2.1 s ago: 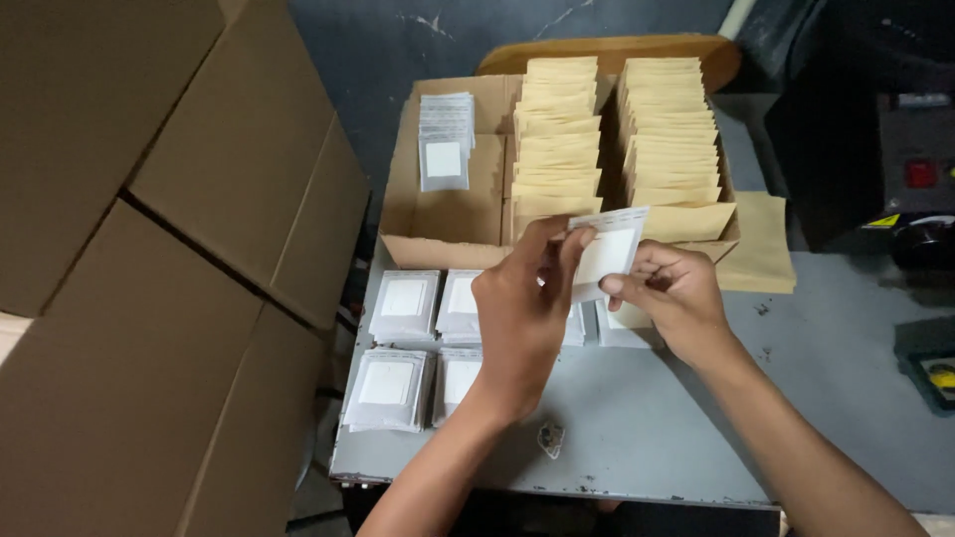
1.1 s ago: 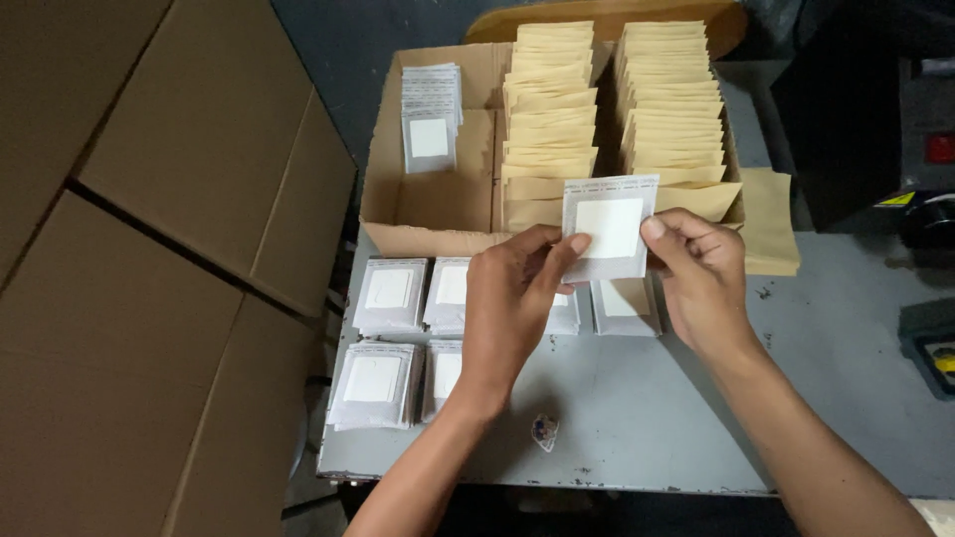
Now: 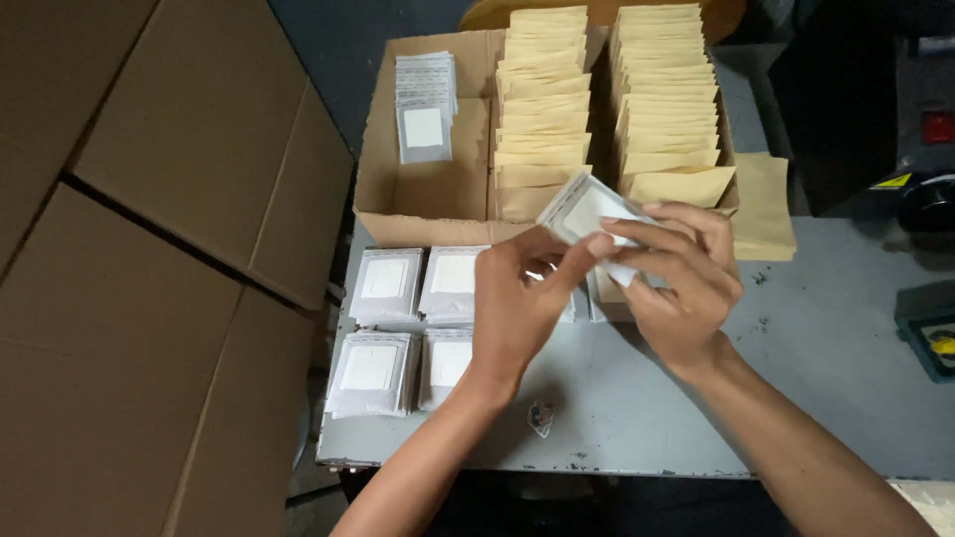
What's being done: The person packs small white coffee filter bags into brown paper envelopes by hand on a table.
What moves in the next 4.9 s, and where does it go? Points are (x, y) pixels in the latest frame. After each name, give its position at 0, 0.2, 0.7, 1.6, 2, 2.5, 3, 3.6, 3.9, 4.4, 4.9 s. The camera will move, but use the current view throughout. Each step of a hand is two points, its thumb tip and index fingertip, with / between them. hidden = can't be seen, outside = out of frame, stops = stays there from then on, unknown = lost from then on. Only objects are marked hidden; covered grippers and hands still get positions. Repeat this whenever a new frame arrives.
small bunch of white filter bags: (600, 224) (578, 202) (593, 202) (613, 200) (620, 209) (603, 227) (625, 247) (617, 211) (613, 202) (610, 202) (610, 212)
left hand: (610, 243)/(585, 259) (561, 218)/(558, 241) (607, 244)/(582, 226) (600, 247)/(567, 203) (608, 255)/(582, 217) (600, 243)/(577, 222) (614, 273)/(595, 258) (606, 268)/(586, 243) (605, 257)/(577, 223) (597, 254)/(578, 230) (600, 260)/(582, 239)
right hand: (596, 237)/(603, 256) (663, 218)/(659, 222) (629, 210)/(640, 188) (592, 233)/(607, 219) (639, 199)/(628, 205) (601, 221)/(610, 223) (633, 210)/(630, 217) (613, 219)/(627, 200) (606, 243)/(618, 205) (602, 251)/(618, 197) (603, 254)/(620, 211)

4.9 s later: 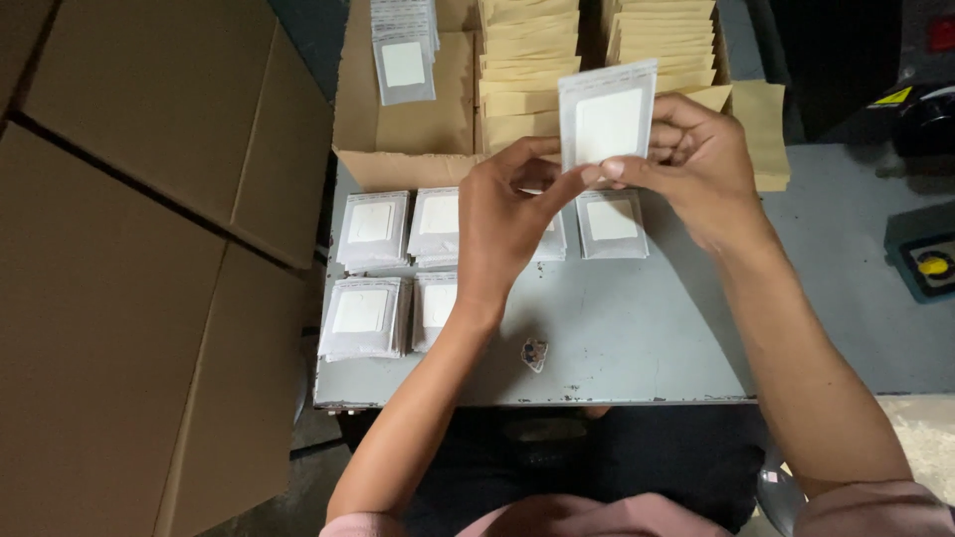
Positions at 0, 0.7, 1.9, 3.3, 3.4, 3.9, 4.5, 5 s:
small bunch of white filter bags: (607, 124) (631, 218) (617, 220) (612, 228) stops
left hand: (598, 171)/(578, 154) (595, 183)/(578, 175) (563, 240)/(599, 188) (370, 95)/(394, 65) (407, 90)/(396, 67) (334, 81)/(352, 43) (340, 73)/(342, 55) (315, 80)/(343, 54)
right hand: (600, 170)/(618, 125) (646, 227)/(649, 221) (647, 219)/(646, 201) (575, 94)/(563, 85) (516, 56)/(505, 54) (413, 17)/(404, 25) (390, 11)/(398, 24) (412, 37)/(392, 9)

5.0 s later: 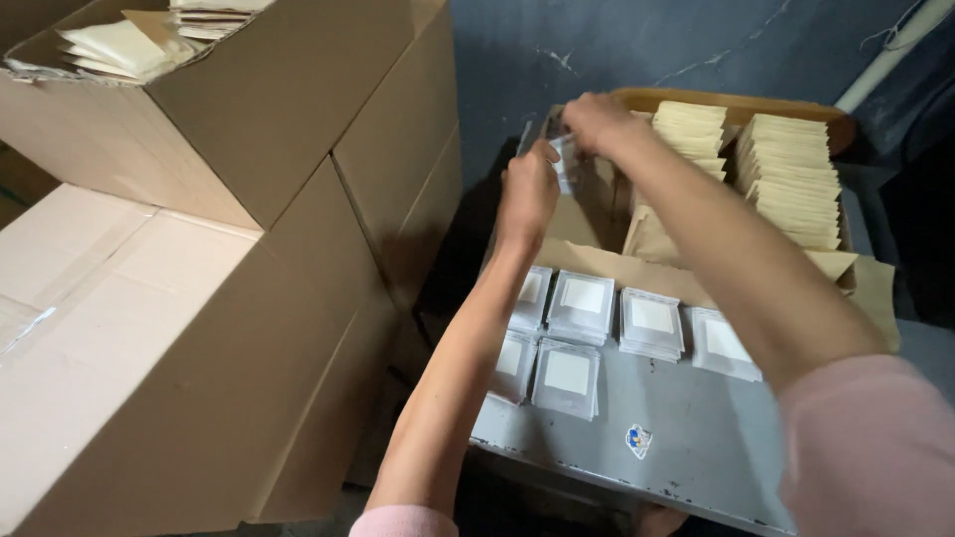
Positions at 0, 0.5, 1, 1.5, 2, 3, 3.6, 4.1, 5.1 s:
small bunch of white filter bags: hidden (699, 119) (759, 262) (783, 289) (752, 285) (734, 251) (740, 250) (791, 261) (761, 282)
left hand: (528, 176)/(552, 164) (614, 126)/(601, 148) (781, 244)/(764, 245) (775, 257)/(773, 262) (733, 252)/(730, 268) (736, 248)/(719, 254) (735, 253)/(718, 252) (772, 285)/(759, 279) (772, 278)/(749, 267)
right hand: (581, 161)/(572, 139) (696, 129)/(700, 97) (762, 246)/(767, 239) (799, 262)/(799, 248) (785, 271)/(778, 250) (750, 281)/(743, 299) (730, 304)/(735, 294) (808, 261)/(806, 265) (767, 280)/(786, 276)

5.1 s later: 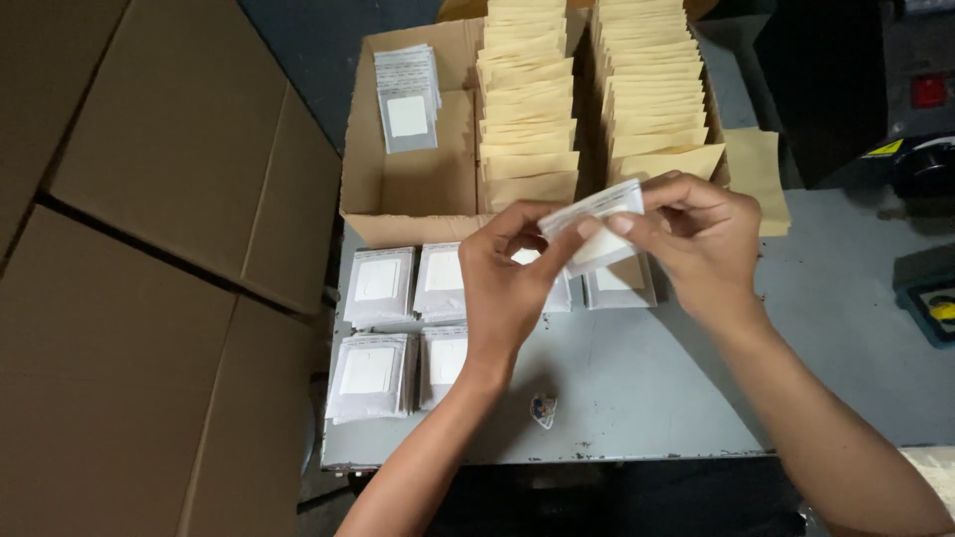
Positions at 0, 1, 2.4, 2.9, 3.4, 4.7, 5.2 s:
small bunch of white filter bags: (595, 228) (562, 203) (598, 202) (626, 276) (621, 274) (617, 286) (617, 286)
left hand: (599, 226)/(576, 214) (571, 217)/(543, 214) (566, 219)/(564, 239) (568, 263)/(575, 258) (572, 276)/(585, 258) (354, 180)/(386, 165) (354, 149)/(372, 107)
right hand: (604, 222)/(626, 209) (563, 243)/(573, 237) (619, 205)/(625, 169) (646, 284)/(653, 236) (636, 274)/(651, 243) (568, 148)/(577, 154) (426, 135)/(393, 103)

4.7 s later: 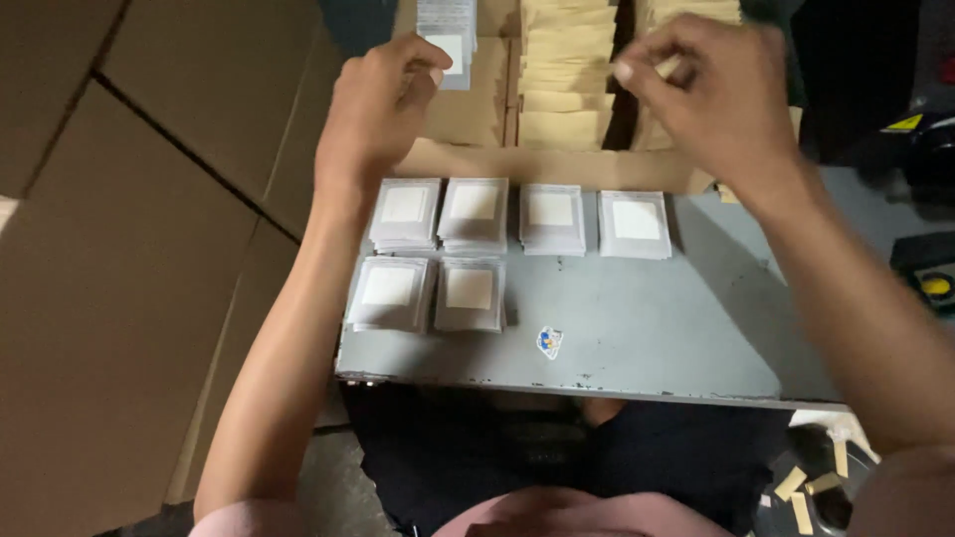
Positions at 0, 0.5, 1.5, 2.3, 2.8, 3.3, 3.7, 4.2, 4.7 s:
small bunch of white filter bags: hidden hidden hidden (600, 11) (643, 169) (633, 172) (647, 180) (661, 132) (644, 115)
left hand: (414, 76)/(444, 67) (399, 69)/(421, 30) (403, 76)/(415, 35) (400, 5)/(417, 3) (638, 128)/(625, 136) (622, 126)/(614, 137) (628, 141)/(623, 150) (645, 148)/(626, 134) (633, 146)/(620, 122)
right hand: (624, 60)/(631, 68) (474, 59)/(446, 22) (460, 17)/(448, 8) (614, 8)/outside (656, 141)/(662, 141) (666, 149)/(657, 160) (660, 147)/(659, 154) (635, 170)/(643, 151) (666, 134)/(653, 141)

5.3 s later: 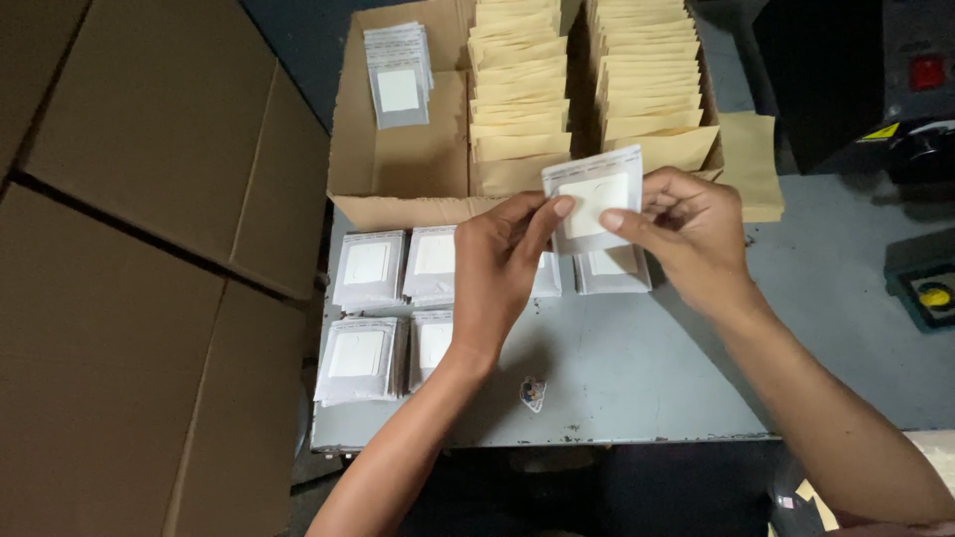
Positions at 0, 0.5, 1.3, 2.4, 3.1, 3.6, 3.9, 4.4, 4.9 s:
small bunch of white filter bags: (594, 201) (640, 235) (589, 236) (570, 200) (589, 202) (600, 225) (614, 269) (607, 257) (610, 256)
left hand: (569, 211)/(569, 202) (611, 253)/(571, 207) (570, 207)/(578, 218) (573, 209)/(527, 174) (578, 219)/(544, 182) (573, 224)/(539, 193) (559, 247)/(565, 234) (553, 267)/(581, 242) (553, 276)/(584, 235)
right hand: (598, 216)/(615, 208) (630, 236)/(613, 198) (606, 203)/(606, 207) (582, 227)/(619, 151) (625, 196)/(626, 182) (622, 217)/(651, 177) (635, 258)/(637, 254) (632, 245)/(632, 245) (645, 248)/(637, 249)

